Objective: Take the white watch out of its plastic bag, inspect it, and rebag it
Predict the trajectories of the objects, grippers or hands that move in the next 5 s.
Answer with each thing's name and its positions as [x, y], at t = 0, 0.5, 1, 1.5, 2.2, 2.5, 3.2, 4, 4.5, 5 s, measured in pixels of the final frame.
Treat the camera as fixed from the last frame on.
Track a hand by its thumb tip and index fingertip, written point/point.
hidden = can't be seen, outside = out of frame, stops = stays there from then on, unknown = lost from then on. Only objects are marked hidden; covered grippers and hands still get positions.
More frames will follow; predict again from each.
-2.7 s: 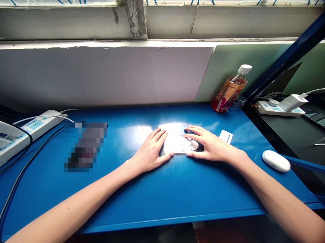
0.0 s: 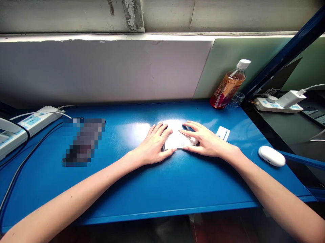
right hand: [184, 148]/[179, 132] [184, 145]/[179, 132] [188, 140]/[182, 136] [189, 139]/[181, 135] [188, 139]/[181, 134] [189, 138]/[181, 134] [189, 137]/[186, 138] [185, 144]/[183, 138] [186, 141]/[183, 138] [189, 140]/[187, 137]

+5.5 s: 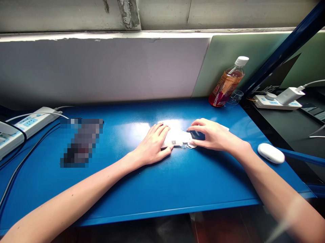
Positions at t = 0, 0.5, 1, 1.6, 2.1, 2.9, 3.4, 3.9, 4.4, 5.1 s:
white wristwatch: [186, 137] [186, 137] [187, 137] [194, 122] [199, 112] [189, 138] [186, 120] [175, 121] stops
clear plastic bag with white label: [178, 138] [177, 139] [177, 138] [178, 140] [178, 140] [164, 131] stops
left hand: [173, 147]/[172, 130] [172, 147]/[172, 131] [172, 147]/[172, 130] [172, 148]/[172, 131] [174, 148]/[173, 123] [181, 145]/[182, 144] [188, 137]/[199, 150] [183, 131]/[194, 140] [184, 134]/[192, 143] [181, 135]/[194, 144]
right hand: [190, 141]/[187, 132] [187, 144]/[183, 135] [186, 144]/[182, 136] [196, 124]/[191, 123] [204, 114]/[198, 110] [188, 142]/[186, 132] [190, 108]/[182, 121] [170, 109]/[159, 111] [171, 109]/[159, 114] [175, 104]/[158, 114]

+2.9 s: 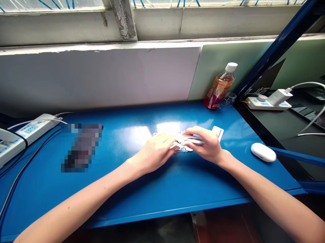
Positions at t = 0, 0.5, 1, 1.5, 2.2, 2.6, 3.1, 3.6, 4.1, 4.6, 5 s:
white wristwatch: [185, 140] [181, 123] [171, 124] [171, 123] [172, 124] [173, 123] [172, 124] [173, 124] [172, 123] [173, 126] [172, 123]
left hand: [178, 147]/[179, 146] [183, 140]/[194, 151] [178, 134]/[189, 142] [179, 136]/[188, 145] [177, 138]/[189, 146] [178, 137]/[190, 146] [177, 138]/[189, 146] [177, 137]/[188, 144] [178, 135]/[186, 144] [179, 135]/[187, 141] [180, 138]/[186, 144]
right hand: [183, 144]/[182, 134] [183, 113]/[177, 124] [166, 113]/[156, 115] [167, 113]/[156, 118] [170, 108]/[155, 118] [171, 108]/[155, 118] [171, 109]/[155, 118] [171, 109]/[156, 119] [173, 111]/[156, 117] [170, 107]/[167, 112] [167, 121]/[156, 117]

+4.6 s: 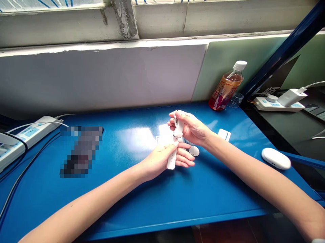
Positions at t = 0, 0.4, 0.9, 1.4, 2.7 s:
left hand: [184, 140]/[192, 147] [185, 143]/[192, 150] [185, 145]/[194, 151] [186, 147]/[195, 152] [184, 144]/[193, 151]
right hand: [174, 110]/[171, 115] [171, 125]/[159, 120] [170, 133]/[160, 121] [170, 133]/[159, 122] [172, 126]/[160, 124]

